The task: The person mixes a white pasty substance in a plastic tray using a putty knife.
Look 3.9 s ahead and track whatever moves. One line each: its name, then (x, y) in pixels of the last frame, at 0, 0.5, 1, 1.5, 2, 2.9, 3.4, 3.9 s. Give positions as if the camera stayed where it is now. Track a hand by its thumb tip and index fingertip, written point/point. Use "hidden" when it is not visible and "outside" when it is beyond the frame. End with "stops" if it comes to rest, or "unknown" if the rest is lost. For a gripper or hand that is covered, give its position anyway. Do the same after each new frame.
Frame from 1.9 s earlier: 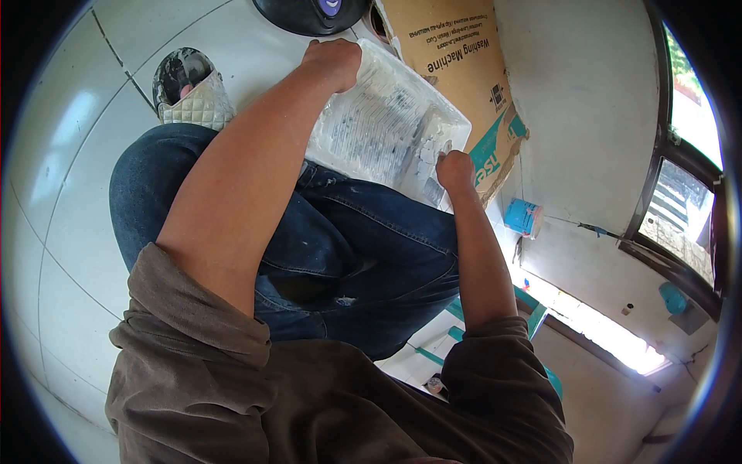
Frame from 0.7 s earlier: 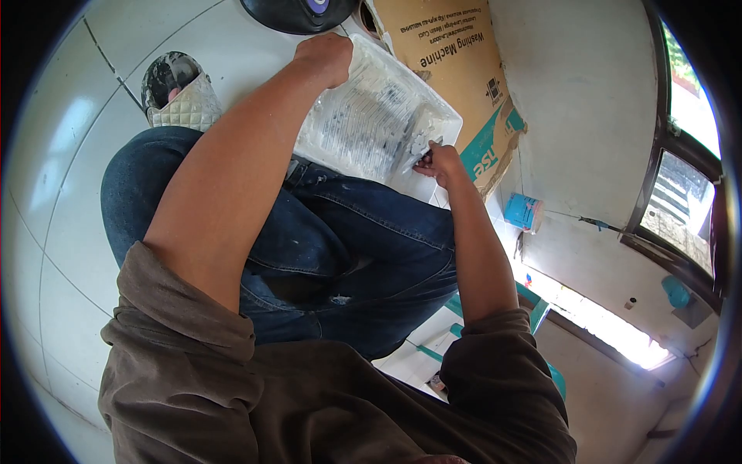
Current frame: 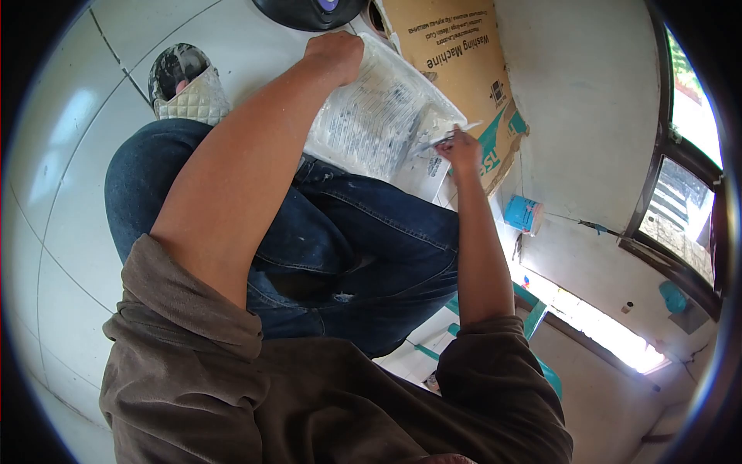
paste-covered putty knife: (450, 137) (473, 129) (450, 148) (453, 146) (459, 139) (466, 127) (449, 136) (445, 142)
left hand: (341, 67)/(345, 56) (340, 64)/(343, 53) (340, 56)/(344, 45) (337, 48)/(343, 39) (336, 50)/(341, 41) stops
right hand: (453, 126)/(444, 138) (469, 126)/(470, 130) (455, 138)/(458, 146) (453, 140)/(453, 145) (459, 132)/(458, 137) (444, 153)/(451, 135) (438, 158)/(438, 138) (433, 169)/(431, 158)

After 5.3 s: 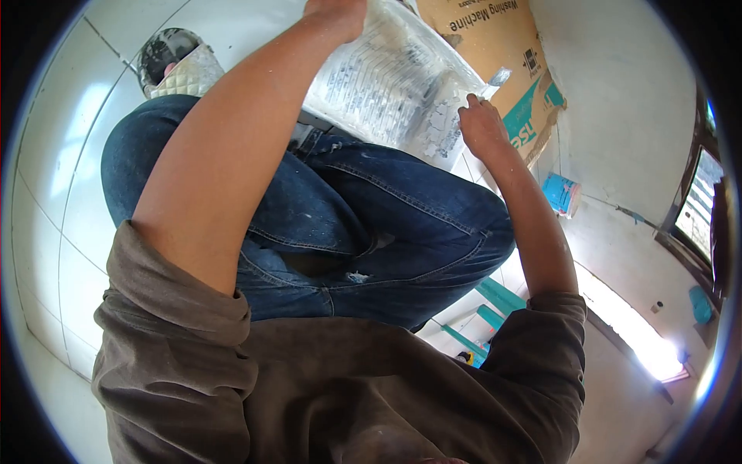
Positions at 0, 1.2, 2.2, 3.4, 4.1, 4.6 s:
paste-covered putty knife: (482, 97) (480, 94) (475, 109) (488, 100) (463, 110) (461, 104)
right hand: (464, 119)/(466, 116) (464, 110)/(467, 112) (459, 128)/(460, 126) (464, 123)/(461, 119) (448, 138)/(446, 136) (457, 138)/(454, 136)

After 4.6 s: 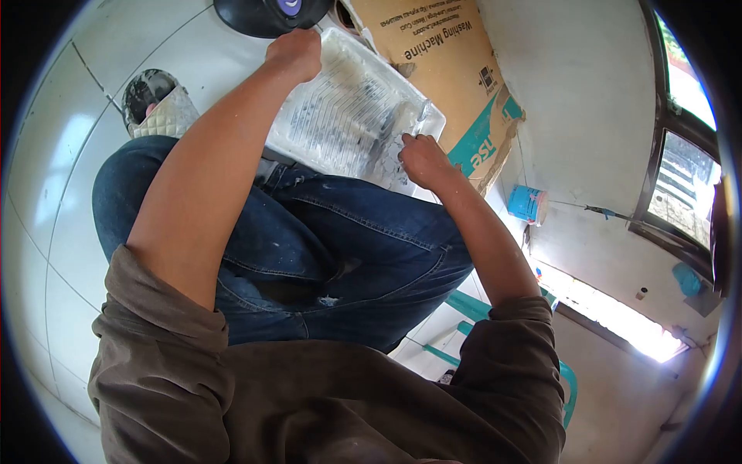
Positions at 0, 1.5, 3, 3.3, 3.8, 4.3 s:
paste-covered putty knife: (415, 130) (437, 125) (443, 128) (435, 127) (435, 127) (424, 137)
right hand: (413, 162)/(411, 160) (413, 153)/(410, 150) (434, 151)/(433, 151) (424, 157)/(423, 156) (426, 151)/(425, 150) (414, 166)/(409, 164)

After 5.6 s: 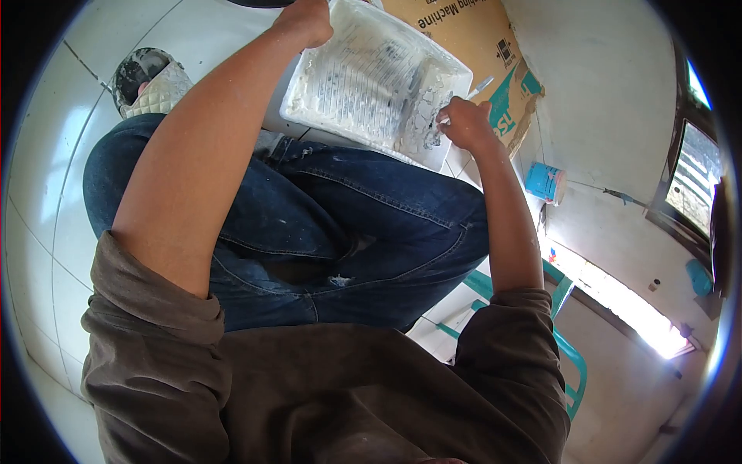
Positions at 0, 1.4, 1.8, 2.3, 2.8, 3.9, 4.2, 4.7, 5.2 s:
paste-covered putty knife: (461, 103) (438, 99) (450, 107) (444, 100) (451, 110) (439, 98) stops
left hand: (316, 26)/(313, 18) (320, 28)/(317, 20) (314, 31)/(309, 25) (317, 29)/(312, 22) (313, 22)/(312, 15) (318, 5)/(320, 3) stops

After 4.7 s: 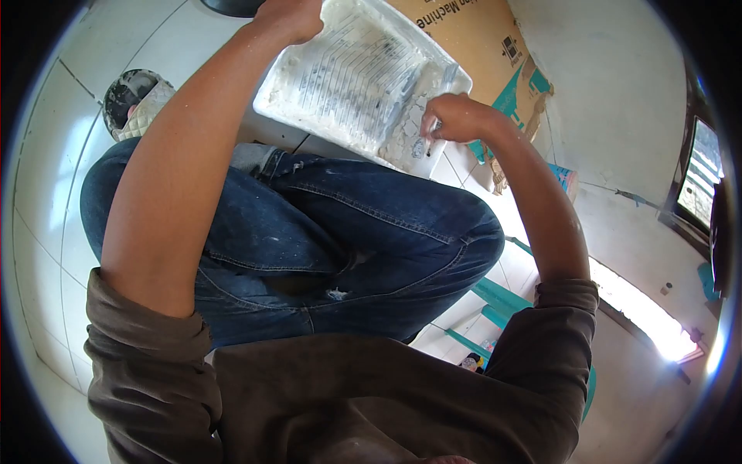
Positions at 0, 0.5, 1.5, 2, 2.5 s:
paste-covered putty knife: (439, 102) (440, 106) (519, 101) (509, 113) (496, 82)
left hand: (306, 13)/(309, 9) (303, 17)/(307, 11) (454, 193)/(421, 185) (468, 171)/(419, 180) (417, 50)/(375, 48)
right hand: (436, 140)/(430, 141) (441, 137)/(436, 138) (490, 99)/(493, 87) (489, 97)/(492, 96) (506, 71)/(494, 63)

